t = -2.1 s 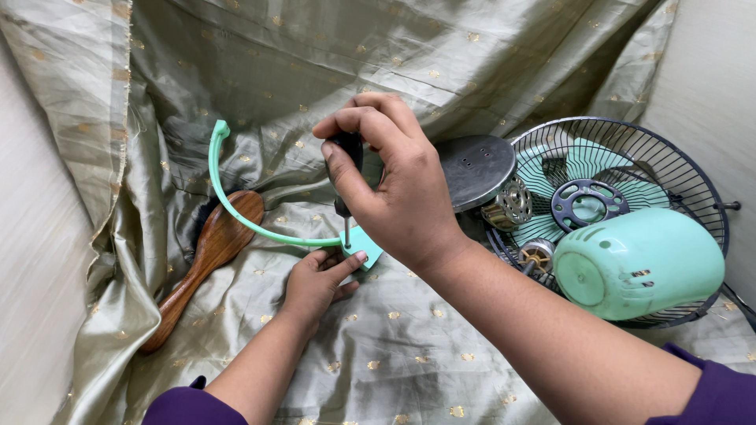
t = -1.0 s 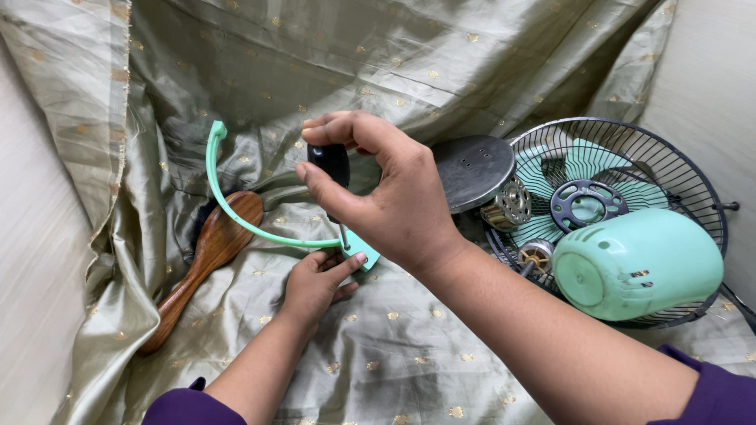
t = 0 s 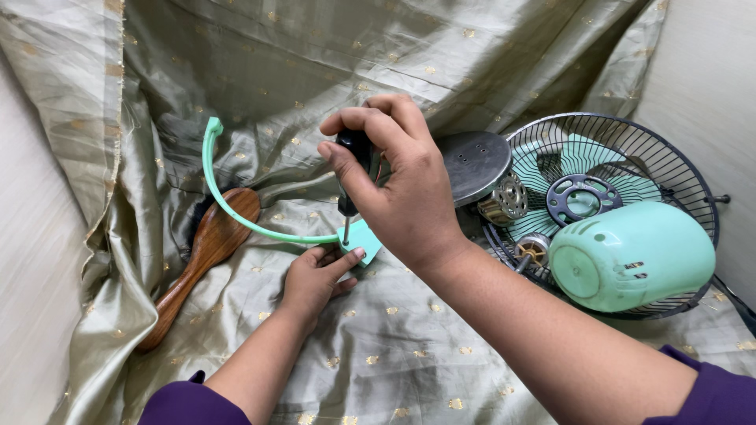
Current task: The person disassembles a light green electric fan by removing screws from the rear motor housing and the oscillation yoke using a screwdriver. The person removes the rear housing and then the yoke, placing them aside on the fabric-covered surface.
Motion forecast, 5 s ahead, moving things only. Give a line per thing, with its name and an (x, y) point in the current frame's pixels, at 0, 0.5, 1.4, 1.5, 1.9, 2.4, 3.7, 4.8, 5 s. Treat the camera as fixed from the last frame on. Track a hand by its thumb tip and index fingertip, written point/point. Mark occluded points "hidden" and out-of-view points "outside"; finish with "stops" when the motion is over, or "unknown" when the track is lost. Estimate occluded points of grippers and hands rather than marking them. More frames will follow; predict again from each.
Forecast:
black-handled screwdriver: (351, 183) (343, 192) (345, 190) (343, 191) (348, 190) (351, 195) (348, 194) (378, 194) (377, 195)
right hand: (325, 151)/(333, 130) (337, 158)/(323, 126) (326, 156)/(329, 136) (328, 146)/(323, 130) (323, 152)/(326, 130) (331, 173)/(333, 148) (321, 196)/(326, 154) (359, 206)/(379, 146) (357, 206)/(375, 141)

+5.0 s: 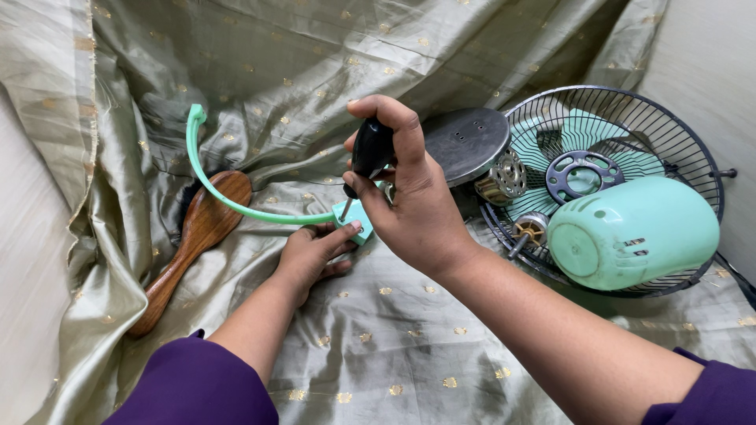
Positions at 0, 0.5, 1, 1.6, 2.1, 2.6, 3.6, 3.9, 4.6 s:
black-handled screwdriver: (364, 165) (361, 165) (365, 160) (383, 154) (457, 163) (426, 165) (381, 160) (396, 154) (398, 159)
right hand: (344, 178)/(360, 106) (345, 179)/(361, 114) (346, 172)/(366, 104) (368, 165)/(405, 98) (460, 150)/(522, 117) (413, 165)/(473, 109) (362, 169)/(394, 106) (380, 164)/(418, 95) (379, 170)/(420, 95)

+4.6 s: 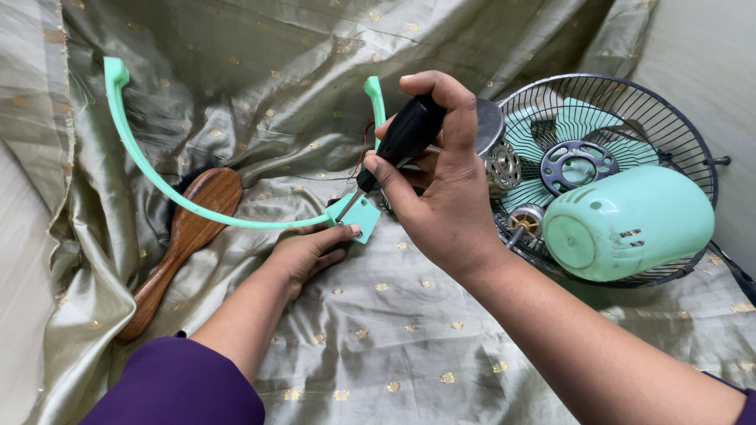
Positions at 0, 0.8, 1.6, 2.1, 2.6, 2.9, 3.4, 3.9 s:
black-handled screwdriver: (390, 153) (397, 165) (409, 257) (407, 230) (418, 267) (429, 238) (428, 237) (424, 274)
light green U-shaped fan yoke: (347, 211) (346, 207) (360, 209) (355, 210) (352, 213) (373, 192) (364, 206) (359, 232)
left hand: (356, 232)/(348, 228) (349, 231)/(339, 223) (345, 225)/(350, 228) (343, 223)/(346, 227) (336, 228)/(344, 229) (336, 217)/(345, 225) (338, 227)/(349, 224) (332, 215)/(347, 230)
right hand: (371, 165)/(412, 85) (378, 177)/(419, 107) (366, 217)/(387, 190) (356, 255)/(366, 180) (371, 222)/(385, 232) (385, 204)/(401, 193) (392, 238)/(404, 193) (376, 255)/(394, 215)

